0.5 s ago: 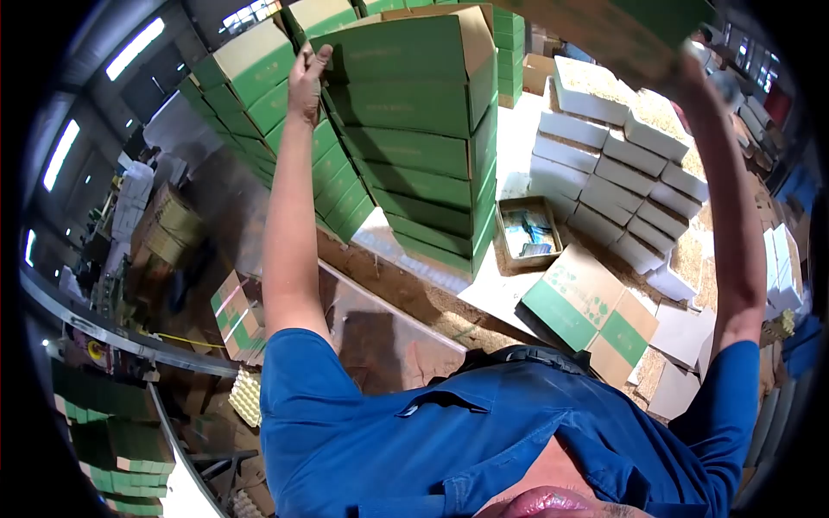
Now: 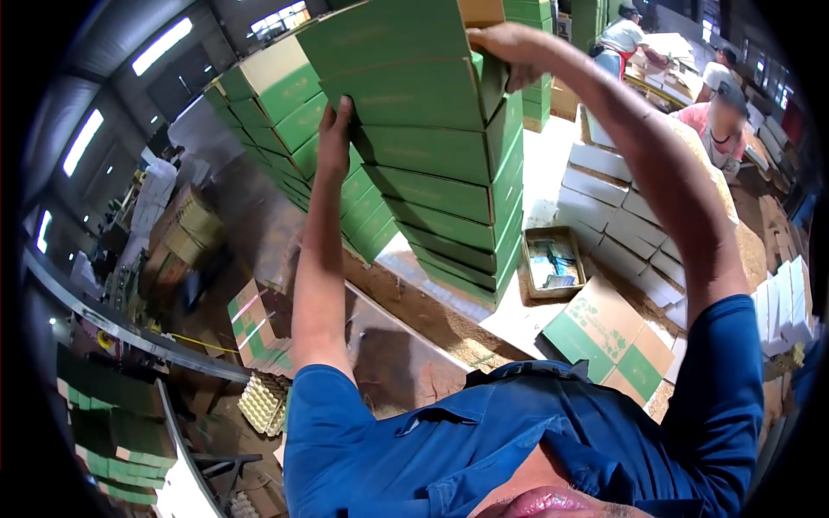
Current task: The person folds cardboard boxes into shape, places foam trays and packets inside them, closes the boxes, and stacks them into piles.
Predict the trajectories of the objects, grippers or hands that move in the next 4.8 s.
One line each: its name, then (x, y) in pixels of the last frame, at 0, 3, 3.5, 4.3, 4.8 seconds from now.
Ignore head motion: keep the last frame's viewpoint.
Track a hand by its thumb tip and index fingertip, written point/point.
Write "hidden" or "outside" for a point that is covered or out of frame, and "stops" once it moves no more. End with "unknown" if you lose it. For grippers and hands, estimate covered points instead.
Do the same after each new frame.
stack of green boxes: (440, 181) hidden hidden (506, 69) (509, 67)

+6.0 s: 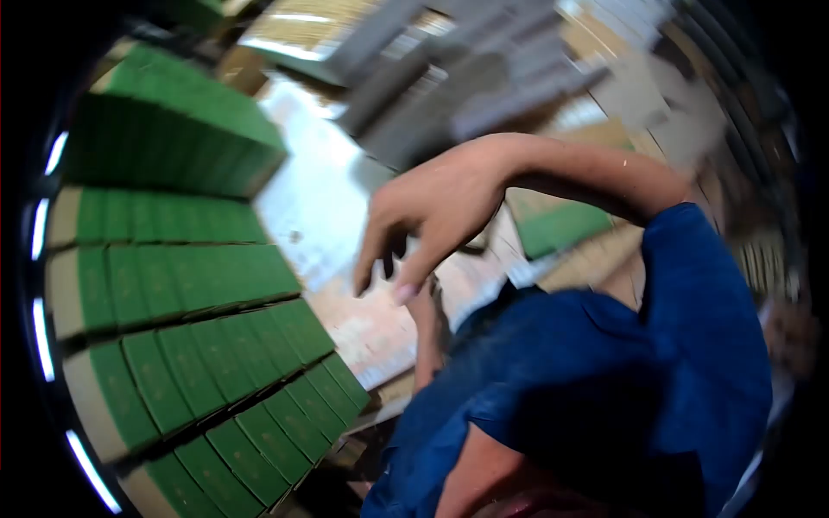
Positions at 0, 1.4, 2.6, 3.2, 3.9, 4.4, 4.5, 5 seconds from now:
green and brown folding carton: (567, 207) (589, 196) (654, 190) (652, 182) (623, 184) (607, 165) (605, 167) (609, 161)
left hand: (425, 274)/(423, 268) (551, 238)/(534, 217) (637, 247)/(623, 242) (639, 219)/(627, 196) (619, 202)/(601, 151) (623, 198)/(611, 155) (611, 206)/(602, 162) (631, 218)/(614, 171)
right hand: (405, 303)/(367, 286) (634, 167)/(634, 151) (682, 127)/(679, 107) (685, 127)/(673, 96) (631, 108)/(634, 87) (615, 111)/(609, 104) (611, 117)/(605, 109) (611, 125)/(605, 116)

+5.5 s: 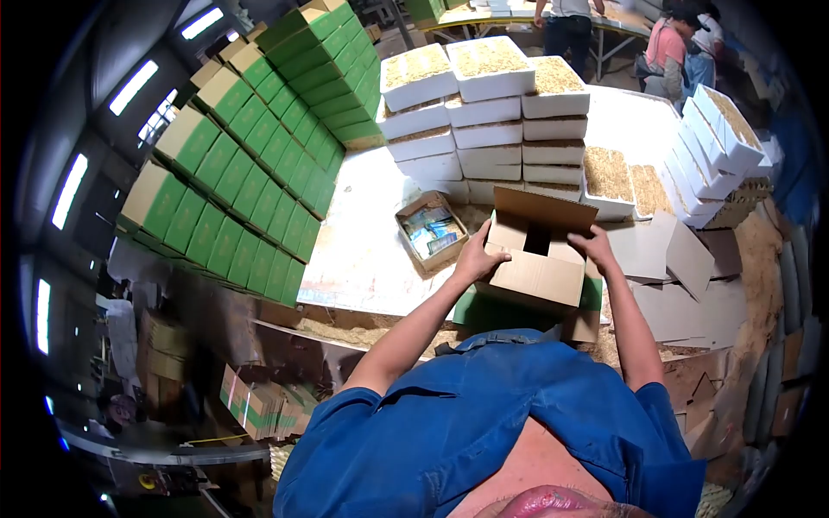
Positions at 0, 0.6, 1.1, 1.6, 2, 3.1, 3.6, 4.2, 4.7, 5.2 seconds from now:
green and brown folding carton: (538, 256) (536, 264) (538, 271) (520, 294) (526, 288) (521, 293) (517, 292) (506, 319) (528, 286) (528, 286)
white foam tray of husks: (609, 179) (609, 179) (609, 179) (609, 179) (609, 179) (627, 212) (610, 274) (532, 270) (546, 280) (546, 282)
left hand: (509, 259)/(489, 219) (507, 254)/(499, 224) (488, 219)/(497, 218) (468, 264)/(471, 273) (483, 256)/(490, 265) (487, 280)/(490, 271) (491, 276)/(493, 270) (472, 254)/(488, 263) (522, 318)/(546, 273) unknown
right hand: (571, 235)/(574, 229) (589, 271)/(589, 252) (582, 270)/(598, 261) (561, 313)/(568, 286) (558, 244)/(574, 251) (648, 226)/(648, 227) (656, 291)/(651, 292) (565, 253)/(569, 259) (569, 276)/(587, 266) (604, 246)/(605, 230)

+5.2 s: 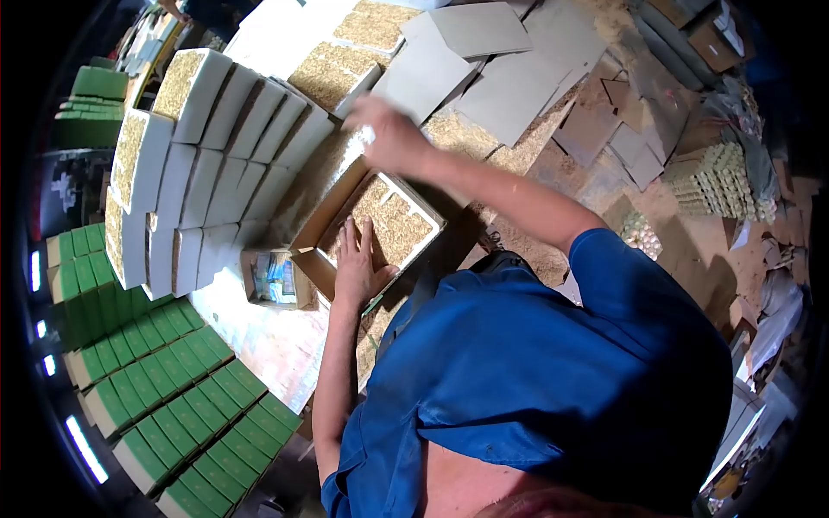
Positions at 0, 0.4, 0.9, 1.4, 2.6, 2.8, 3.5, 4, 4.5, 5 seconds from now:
green and brown folding carton: (368, 233) (368, 233) (368, 233) (368, 233) (378, 231) (372, 231) (300, 354) (293, 346) (282, 361) (282, 361)
grey cardboard sheet: (479, 28) (482, 29) (389, 64) (346, 253) (369, 242) (364, 246) (297, 364) (283, 364) stops
green and brown folding carton: (418, 170) (418, 170) (418, 170) (418, 170) (418, 170) (418, 170) (418, 170) (418, 170) (375, 222) (353, 206)
right hand: (367, 142)/(351, 128) (457, 64)/(468, 58) (450, 47)/(456, 50) (414, 229)/(432, 222) (396, 221)/(406, 186) (387, 219)/(402, 182) (295, 340)/(296, 318) (303, 339)/(292, 325) (433, 184)/(431, 160) (419, 130)/(418, 115)

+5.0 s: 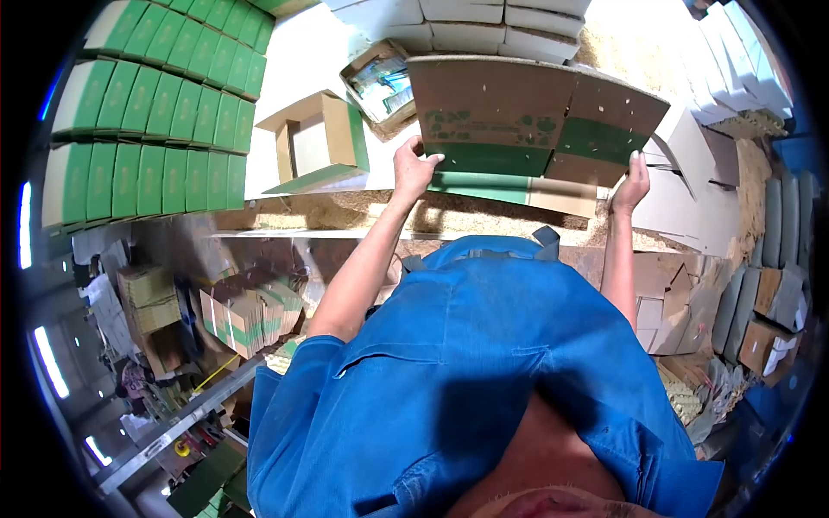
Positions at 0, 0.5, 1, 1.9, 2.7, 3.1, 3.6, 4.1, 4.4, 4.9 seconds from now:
green and brown folding carton: (531, 123) (535, 147) (543, 150) (531, 133) (524, 141) (530, 159) (521, 144) (520, 158) stops
left hand: (442, 158)/(435, 143) (438, 131)/(445, 135) (456, 144)/(460, 138) (498, 181)/(498, 138) (486, 135)/(477, 90) (478, 99)/(482, 85) (443, 109)/(449, 109) (478, 149)/(466, 134) (471, 154)/(467, 142) (468, 158)/(465, 145)
right hand: (635, 153)/(637, 145) (645, 129)/(642, 127) (647, 147)/(648, 132) (569, 123)/(591, 116) (595, 172)/(597, 146) (592, 164)/(609, 157) (583, 177)/(597, 151) (577, 101)/(579, 123) (612, 74)/(606, 88) (599, 67)/(594, 75)

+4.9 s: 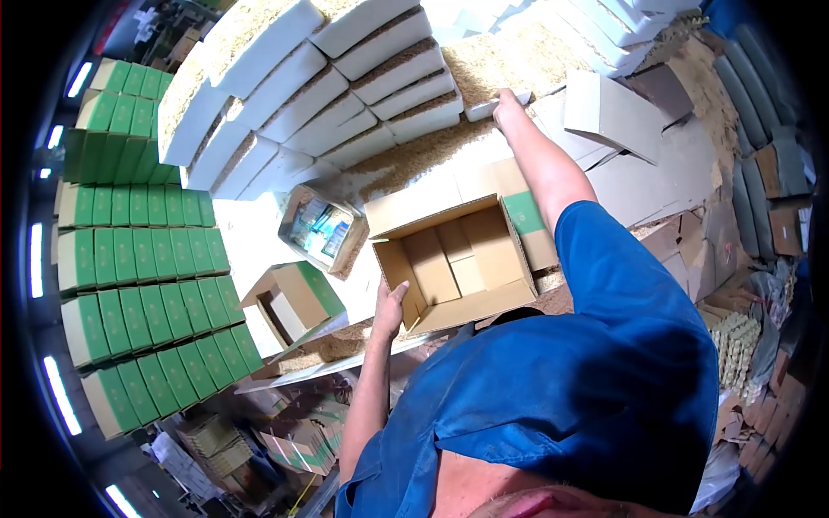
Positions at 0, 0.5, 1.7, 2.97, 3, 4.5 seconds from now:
green and brown folding carton: (453, 263) (453, 263) (452, 262) (397, 275) (397, 275) (446, 259)
white foam tray of husks: (484, 73) (485, 73) (517, 73) (451, 255) (452, 253) (443, 262)
left hand: (406, 284)/(401, 268) (405, 285)/(402, 272) (405, 282)/(400, 266) (385, 261)/(401, 249) (385, 260)/(403, 248) (313, 252)/(309, 233)
right hand: (498, 90)/(499, 99) (497, 85)/(499, 93) (533, 100)/(533, 100) (514, 224)/(516, 225) (514, 223)/(517, 223) (490, 229)/(493, 229)

